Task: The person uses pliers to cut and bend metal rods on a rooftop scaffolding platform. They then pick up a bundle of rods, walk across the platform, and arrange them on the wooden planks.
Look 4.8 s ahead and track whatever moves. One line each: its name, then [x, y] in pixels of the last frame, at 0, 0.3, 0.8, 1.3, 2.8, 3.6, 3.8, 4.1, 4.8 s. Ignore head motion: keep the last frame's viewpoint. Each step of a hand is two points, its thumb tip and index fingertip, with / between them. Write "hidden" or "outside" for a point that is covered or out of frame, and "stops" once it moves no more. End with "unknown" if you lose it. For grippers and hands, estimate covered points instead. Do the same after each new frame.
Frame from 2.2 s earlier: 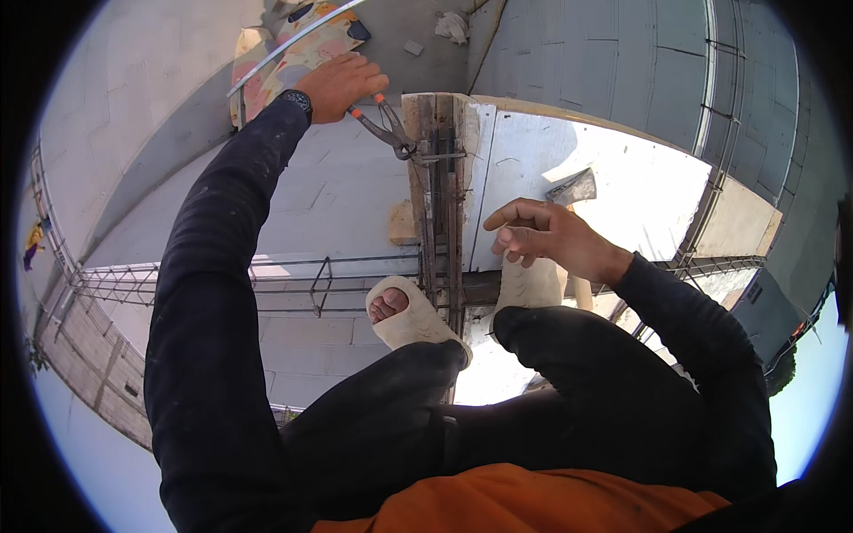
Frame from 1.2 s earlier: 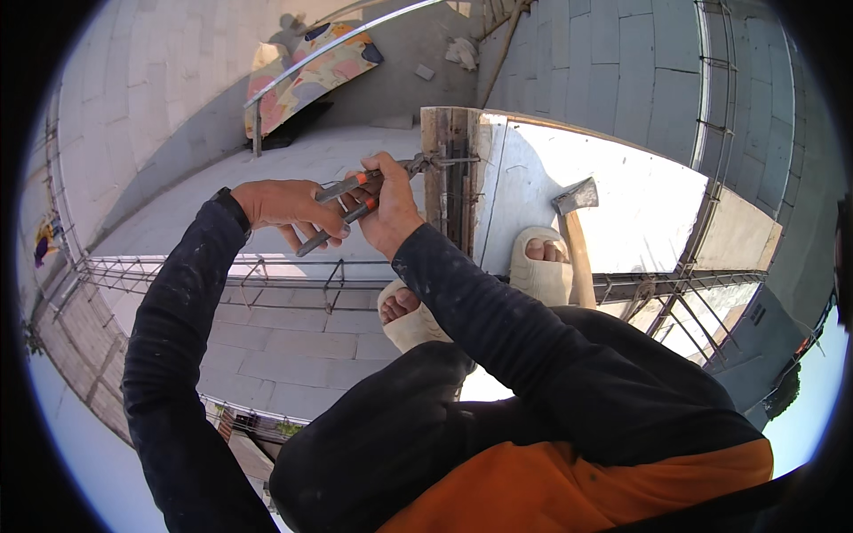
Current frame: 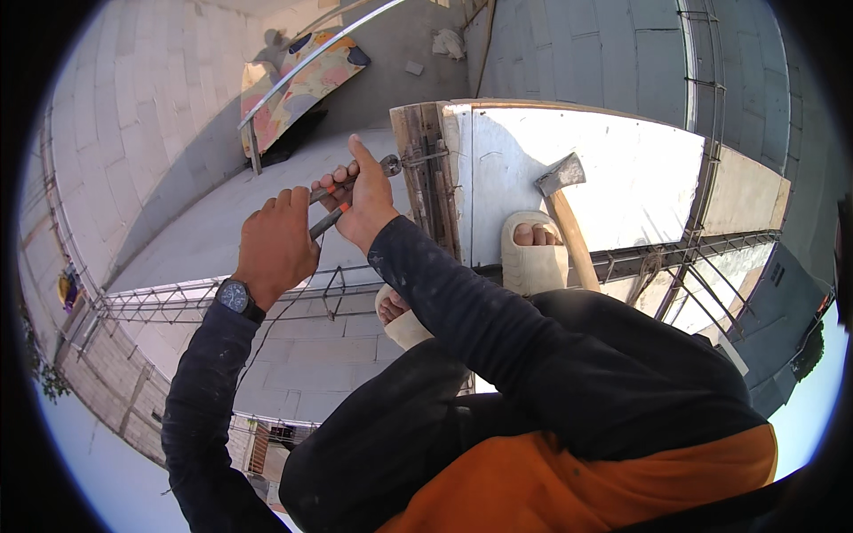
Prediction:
steel pincer pliers with orange bands: [343, 197] [353, 226] [338, 213] [337, 201] [350, 274] [670, 135] [680, 179] [658, 200] [637, 204]
length of thin tie wire: [268, 332] [277, 344] [248, 337] hidden hidden [269, 358] [317, 159] hidden hidden
left hand: [305, 232]/[298, 203] [344, 273]/[350, 271] [319, 268]/[313, 240] [290, 241]/[285, 207] [323, 296]/[324, 288] [236, 195]/[241, 197] [342, 203]/[309, 193] [418, 198]/[390, 184] [423, 193]/[407, 189]
right hand: [355, 140]/[354, 171] [357, 155]/[362, 186] [358, 150]/[348, 182] [352, 148]/[338, 173] [349, 255]/[350, 263] [693, 149]/[637, 82] [690, 174]/[662, 143] [663, 199]/[650, 187] [635, 204]/[635, 190]

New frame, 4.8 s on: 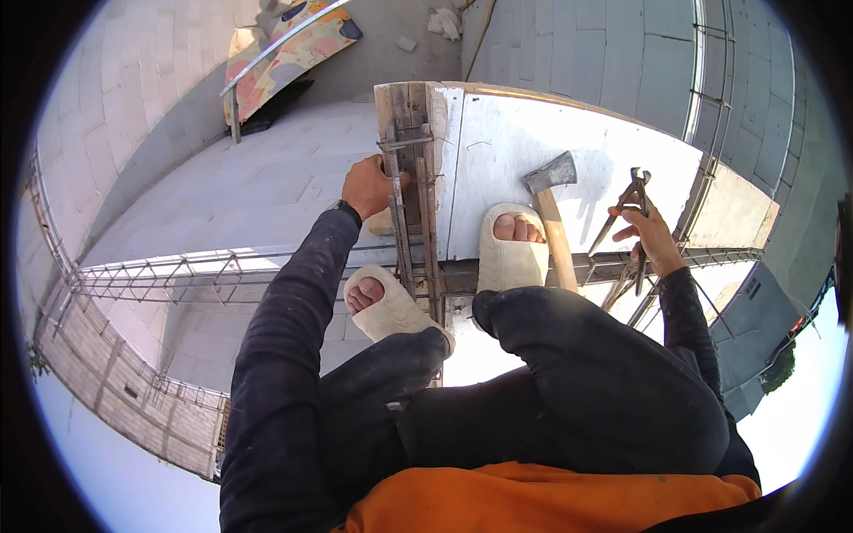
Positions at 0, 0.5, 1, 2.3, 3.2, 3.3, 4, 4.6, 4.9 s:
steel pincer pliers with orange bands: [629, 215] [590, 197] [585, 206] [578, 209] stops
length of thin tie wire: hidden hidden [359, 163] [247, 223] [372, 112] [376, 113] [389, 109] [378, 121] [379, 122]
left hand: [404, 177]/[388, 171] [409, 179]/[387, 174] [350, 177]/[346, 177] [301, 127]/[301, 131] [322, 123]/[326, 123] [325, 121]/[330, 120] [331, 116]/[342, 110] [323, 124]/[336, 115] [323, 127]/[336, 115]
right hand: [627, 213]/[627, 198] [595, 197]/[604, 187] [598, 176]/[606, 156] [399, 80]/[404, 68] [416, 109]/[423, 106] [419, 106]/[419, 104] [439, 92]/[442, 92] [419, 107]/[435, 108] [414, 111]/[427, 110]

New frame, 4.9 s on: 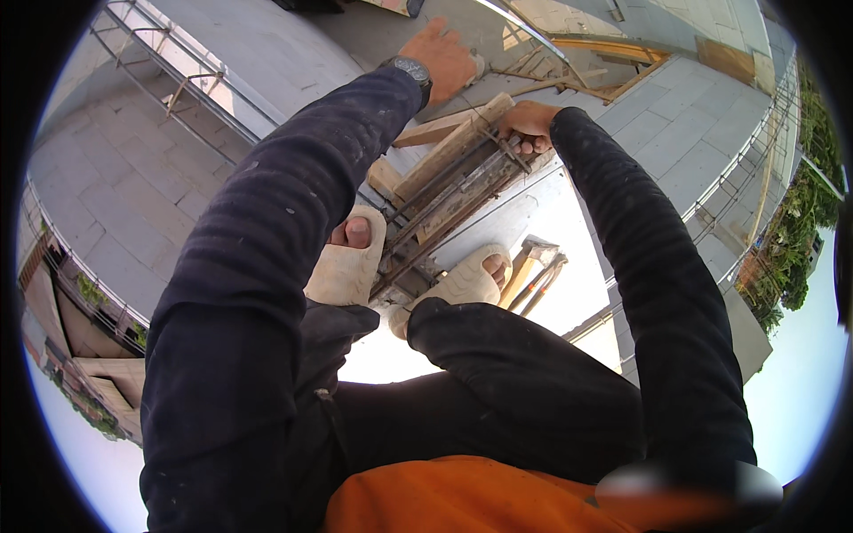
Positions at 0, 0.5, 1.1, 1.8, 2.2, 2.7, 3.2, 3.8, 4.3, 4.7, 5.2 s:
length of thin tie wire: [476, 113] [475, 113] [484, 113] [476, 113] [476, 116] [361, 90] [352, 124] [353, 125] [361, 109] [358, 106] [365, 118]
left hand: [448, 71]/[458, 75] [453, 73]/[464, 75] [470, 69]/[477, 71] [451, 82]/[461, 78] [453, 113]/[457, 105] [464, 136]/[461, 125] [470, 137]/[462, 133] [467, 142]/[463, 136] [467, 142]/[463, 135] [467, 144]/[463, 137] [464, 144]/[460, 144]
right hand: [499, 132]/[507, 141] [497, 132]/[504, 140] [500, 137]/[504, 141] [491, 125]/[485, 129] [493, 118]/[486, 122] [486, 118]/[477, 124] [499, 122]/[494, 121] [486, 121]/[475, 119] [475, 126]/[481, 123] [487, 118]/[491, 118] [488, 114]/[492, 118]

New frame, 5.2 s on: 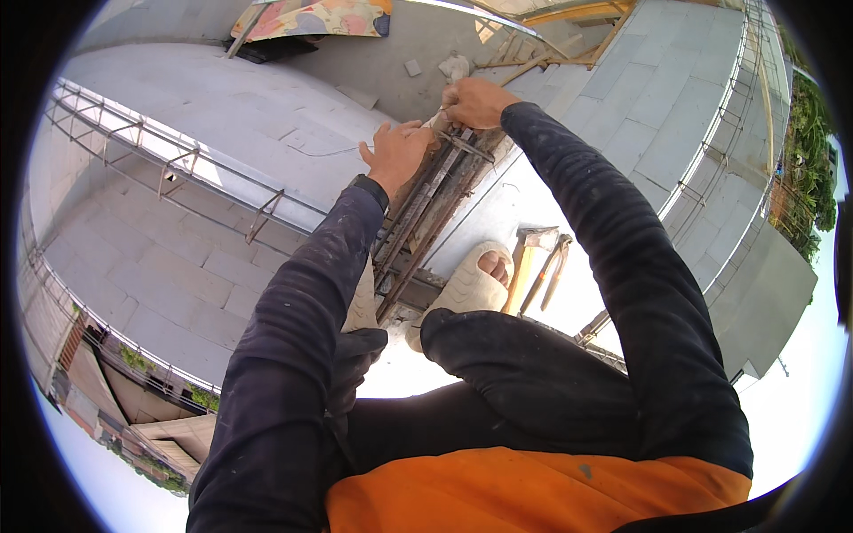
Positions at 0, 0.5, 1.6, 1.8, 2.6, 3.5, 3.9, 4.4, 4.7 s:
length of thin tie wire: [333, 153] [329, 99] [338, 154] [336, 157] [332, 160] [309, 165] [304, 168] [322, 112] [314, 117]
left hand: [433, 151]/[431, 152] [443, 146]/[433, 132] [436, 141]/[432, 136] [435, 140]/[431, 138] [433, 138]/[426, 134] [420, 128]/[421, 130] [417, 131]/[420, 132] stops
right hand: [448, 115]/[454, 118] [447, 115]/[451, 118] [447, 118]/[444, 115] [440, 118]/[434, 113] [444, 127]/[439, 122] [436, 130]/[439, 116] [430, 129]/[437, 118] [440, 124]/[447, 122] [428, 121]/[438, 114]

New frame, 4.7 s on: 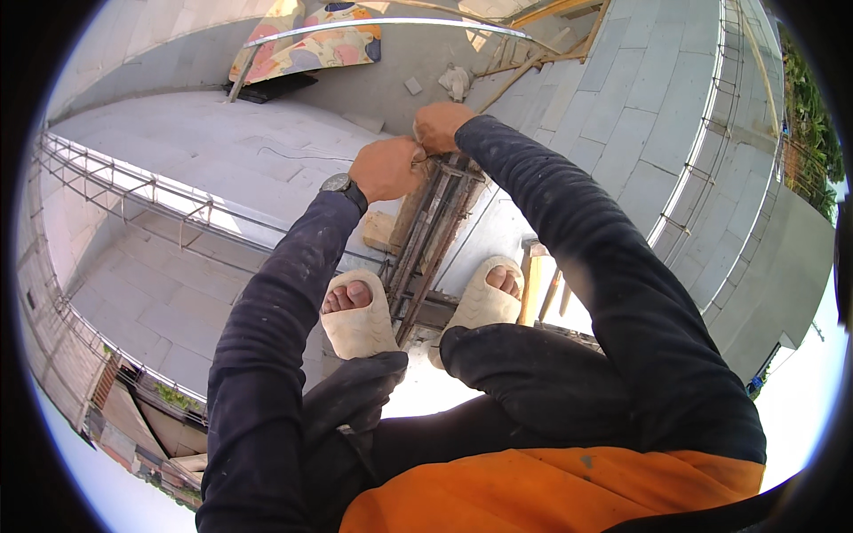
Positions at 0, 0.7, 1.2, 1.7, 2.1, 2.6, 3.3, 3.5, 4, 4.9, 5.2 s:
steel pincer pliers with orange bands: [557, 293] [557, 293] [557, 293] [557, 293] [566, 278] [564, 275] [399, 245] [351, 198] [364, 172] [369, 159] [372, 153]
length of thin tie wire: [313, 159] [408, 137] [411, 134] [414, 145] [420, 156] [421, 154] [234, 119] [230, 112] [239, 104] hidden hidden
left hand: [410, 165]/[418, 161] [414, 147]/[413, 141] [413, 139]/[418, 137] [409, 146]/[417, 143] [412, 154]/[414, 148] [414, 152]/[416, 148] [333, 130]/[331, 129] [330, 127]/[326, 126] [338, 130]/[334, 129] [341, 186]/[344, 140] [346, 171]/[336, 167]
right hand: [423, 147]/[432, 138] [432, 145]/[434, 148] [547, 119]/[537, 117] [564, 284]/[580, 269] [556, 285]/[579, 265] [549, 285]/[574, 266] [395, 212]/[375, 213] [368, 176]/[356, 174] [376, 155]/[372, 158] [383, 144]/[377, 146] [389, 142]/[369, 150]

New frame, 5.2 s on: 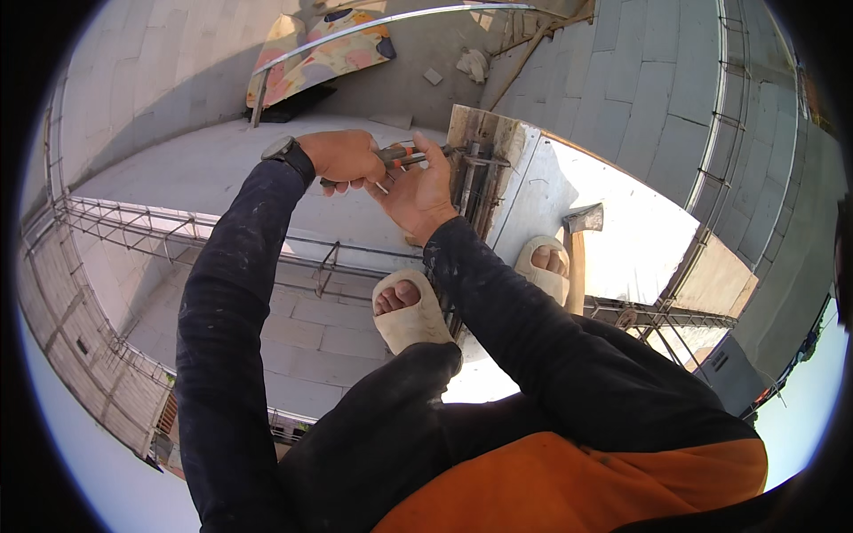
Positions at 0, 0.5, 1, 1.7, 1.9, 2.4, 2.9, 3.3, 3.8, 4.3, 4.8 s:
steel pincer pliers with orange bands: [393, 159] [374, 189] [369, 166] [374, 158] [391, 174] [444, 224] [387, 185] [364, 143] [367, 154] [370, 166] [374, 178]
length of thin tie wire: hidden [292, 252] [243, 212] [233, 194] [227, 213] hidden hidden hidden [266, 278] [299, 313] hidden
left hand: [372, 180]/[364, 176] [372, 177]/[375, 194] [350, 184]/[343, 173] [372, 193]/[364, 173] [410, 190]/[377, 189] [472, 260]/[419, 224] [363, 152]/[385, 178] [345, 120]/[355, 136] [389, 194]/[373, 167] [460, 237]/[428, 173] [362, 147]/[376, 162]
right hand: [409, 144]/[392, 155] [389, 180]/[373, 132] [391, 188]/[383, 175] [385, 188]/[366, 156] [414, 187]/[385, 167] [460, 206]/[414, 201] [408, 197]/[399, 187] [379, 170]/[363, 132] [416, 201]/[404, 201] [458, 211]/[432, 206] [398, 198]/[384, 165]

